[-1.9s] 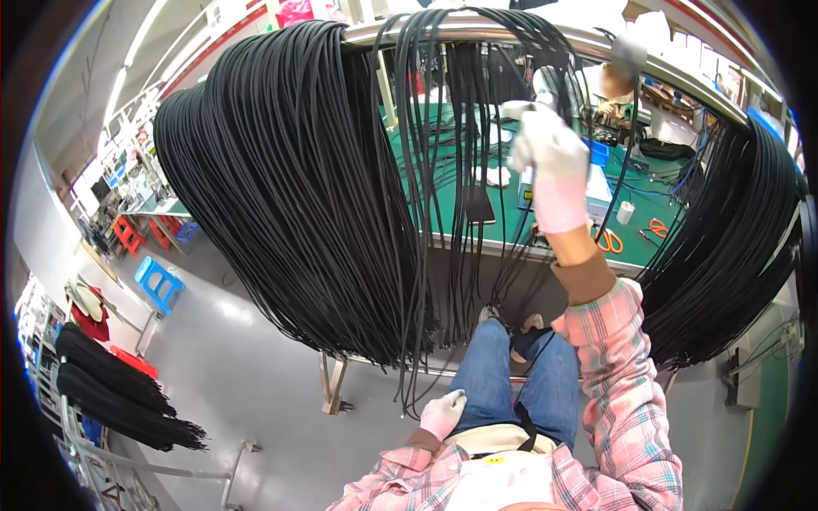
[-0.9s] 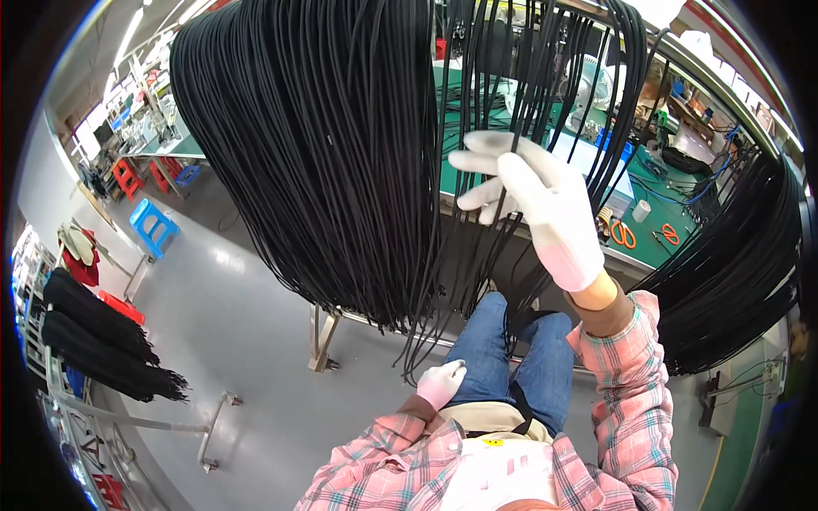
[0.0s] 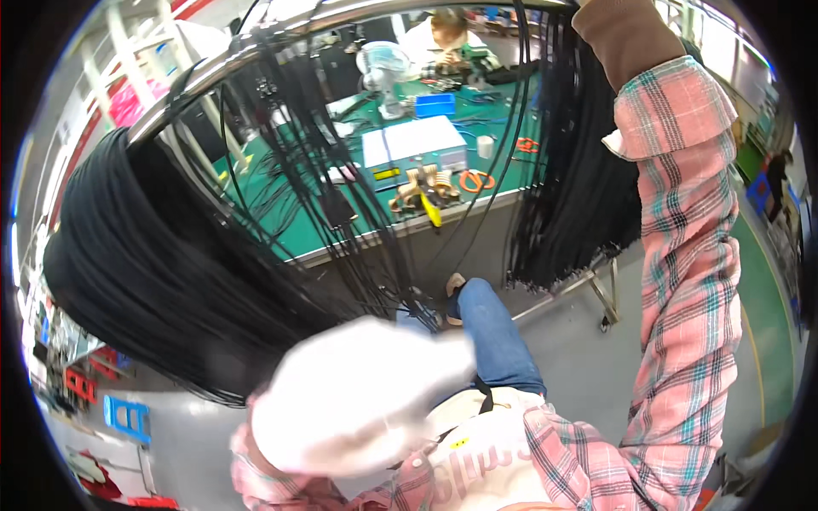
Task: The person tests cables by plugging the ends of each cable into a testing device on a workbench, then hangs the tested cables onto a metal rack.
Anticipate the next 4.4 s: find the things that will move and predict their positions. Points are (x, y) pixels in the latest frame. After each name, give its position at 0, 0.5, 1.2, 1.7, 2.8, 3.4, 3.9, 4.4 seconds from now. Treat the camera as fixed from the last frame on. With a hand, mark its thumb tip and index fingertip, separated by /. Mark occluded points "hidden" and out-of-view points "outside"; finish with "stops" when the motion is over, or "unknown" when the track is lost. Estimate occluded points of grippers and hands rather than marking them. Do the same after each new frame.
few black cables: hidden hidden (463, 122) (455, 120) (451, 126) (474, 99) (519, 68) (516, 71)
black braided cable: hidden hidden hidden hidden (541, 228) (577, 176) (572, 131) outside
left hand: (416, 394)/(451, 348) (364, 8)/outside (458, 32)/(484, 39) (463, 28)/(500, 41) (451, 16)/(506, 31) (475, 23)/(516, 40) (558, 62)/(559, 76) (544, 12)/(559, 27)
right hand: outside (543, 42)/(542, 36) (539, 223)/(537, 211) (559, 247)/(562, 236) (531, 241)/(540, 237) (567, 198)/(561, 191) (548, 193)/(534, 186) (578, 4)/(554, 21)

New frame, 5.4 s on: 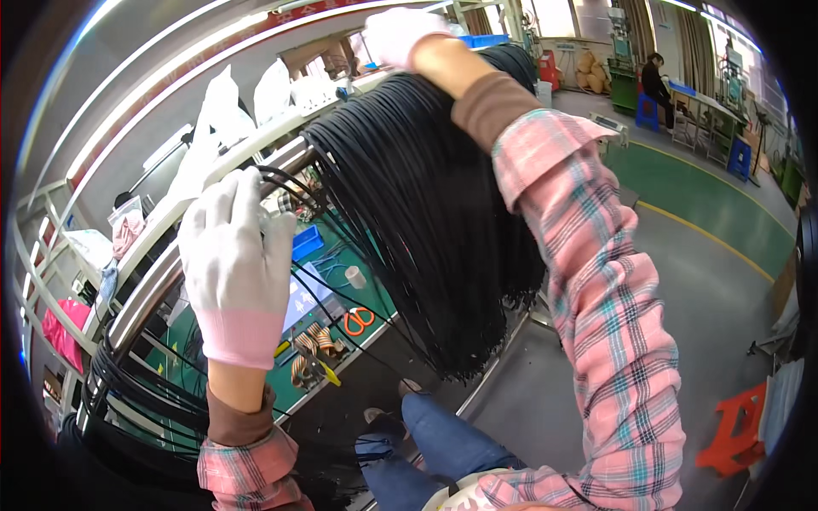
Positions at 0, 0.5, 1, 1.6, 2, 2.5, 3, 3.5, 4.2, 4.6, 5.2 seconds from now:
small bunch of black cables: (141, 396) (141, 396) (125, 366) hidden hidden hidden hidden hidden hidden hidden hidden
black braided cable: (510, 119) (545, 116) hidden hidden hidden hidden hidden hidden hidden hidden hidden
black braided cable: hidden hidden hidden hidden hidden (298, 315) (363, 300) (413, 315) (449, 350) (443, 379) (314, 468)
left hand: (275, 220)/(254, 172) (275, 255)/(272, 186) (190, 396)/(164, 367) (158, 498)/(121, 464) (309, 446)/(286, 421) (332, 368)/(316, 346) (377, 441)/(378, 430) (409, 422)/(411, 415) (375, 420)/(372, 411) (368, 419)/(367, 410) (330, 391)/(333, 383)
right hand: (381, 38)/(394, 33) (524, 47)/(526, 48) (342, 243)/(307, 199) (161, 445)/(157, 432) (281, 225)/(265, 188) (342, 216)/(324, 175) (369, 407)/(360, 405) (378, 438)/(368, 436) (396, 413)/(385, 406) (362, 384)/(357, 388) (374, 360)/(365, 366)

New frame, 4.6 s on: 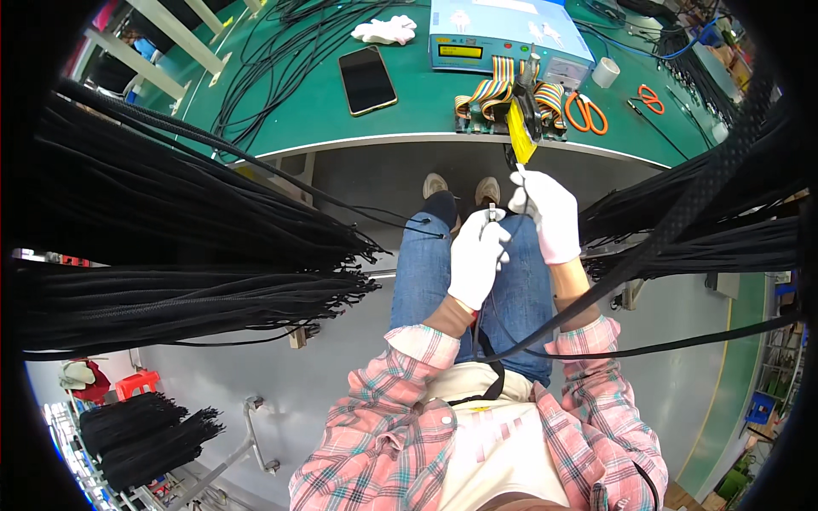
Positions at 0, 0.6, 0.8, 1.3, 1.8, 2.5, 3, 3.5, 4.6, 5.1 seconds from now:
black braided cable: (613, 275) (363, 230) (326, 224) (265, 261) (283, 240) (196, 97) (333, 178) (353, 195) (329, 187) (329, 187)
black braided cable: hidden hidden hidden hidden hidden hidden hidden (657, 111) (633, 178) (638, 251)
left hand: (491, 225)/(498, 211) (476, 152)/(488, 146) (475, 151)/(486, 144) (471, 144)/(483, 139) (469, 206)/(483, 202) (319, 226)/(306, 166) (606, 151)/(602, 101) (453, 154)/(457, 141) (509, 237)/(523, 235) (473, 212)/(480, 201)
right hand: (531, 185)/(516, 181) (558, 168)/(542, 163) (557, 166)/(541, 162) (556, 158)/(542, 152) (554, 157)/(542, 152) (659, 186)/(660, 160) unknown

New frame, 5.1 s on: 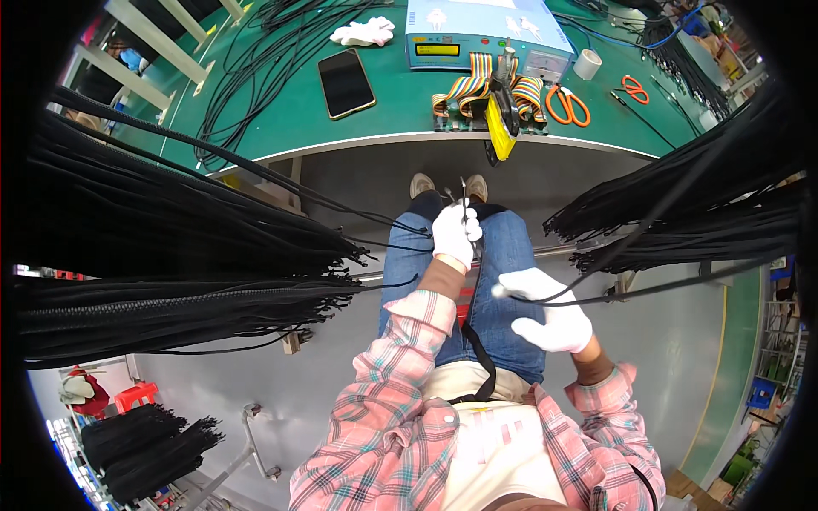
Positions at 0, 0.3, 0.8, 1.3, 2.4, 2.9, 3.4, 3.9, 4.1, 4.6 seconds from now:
black braided cable: (626, 243) (657, 273) (646, 269) (633, 259) (584, 228) (567, 151) (368, 302) (368, 302) (368, 302) (364, 248)
black braided cable: hidden hidden hidden hidden hidden hidden hidden (663, 52) (648, 60) (596, 73)
left hand: (458, 210)/(464, 199) (476, 213)/(483, 197) (461, 165)/(468, 150) (456, 154)/(468, 143) (362, 219)/(356, 214) (502, 248)/(508, 215) (415, 160)/(435, 135) (595, 133)/(602, 103) (558, 170)/(566, 144) (451, 134)/(461, 138)
right hand: (525, 298)/(508, 279) (517, 213)/(509, 195) (552, 166)/(539, 154) (541, 162)/(527, 153) (528, 154)/(532, 150) (613, 136)/(617, 123) unknown

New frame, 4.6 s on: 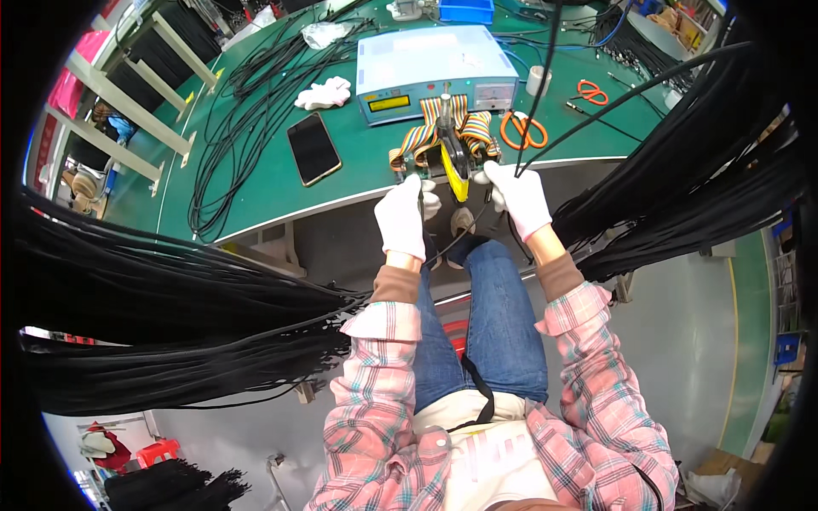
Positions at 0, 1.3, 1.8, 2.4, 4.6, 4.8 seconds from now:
black braided cable: (543, 89) (522, 262) (510, 255) (463, 232) (310, 361) (310, 361)
left hand: (416, 182)/(427, 184) (469, 257)/(472, 239) (445, 236)/(444, 215) (418, 198)/(431, 187) (524, 193)/(512, 145) (530, 209)/(534, 178)
right hand: (494, 174)/(485, 180) (507, 293)/(499, 275) (500, 222)/(489, 216) (507, 192)/(492, 194) unknown

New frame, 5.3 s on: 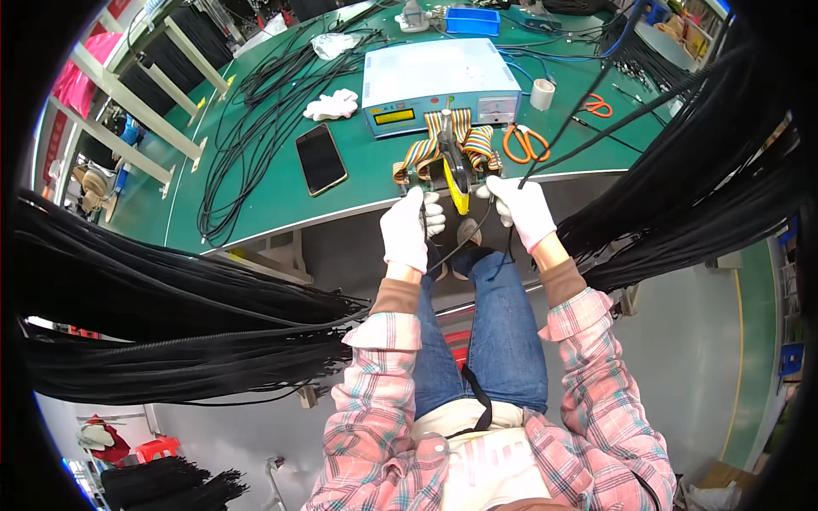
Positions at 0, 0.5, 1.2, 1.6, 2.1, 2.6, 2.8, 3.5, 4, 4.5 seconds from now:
black braided cable: (582, 109) (595, 144) (591, 286) (642, 358) (524, 257) (593, 289) (593, 293) (593, 289) (581, 280) (549, 283)
left hand: (417, 194)/(431, 194) (449, 267)/(462, 278) (481, 296)/(493, 289) (482, 303)/(495, 296) (447, 253)/(453, 238) (413, 201)/(439, 200) (419, 198)/(446, 202) (414, 194)/(439, 189) (462, 288)/(470, 293) (523, 344)/(530, 345)
right hand: (494, 191)/(485, 194) (492, 236)/(479, 231) (506, 254)/(497, 247) (497, 230)/(478, 230) (521, 213)/(498, 213) (513, 204)/(493, 211) (510, 204)/(490, 211) (498, 196)/(499, 196) stops

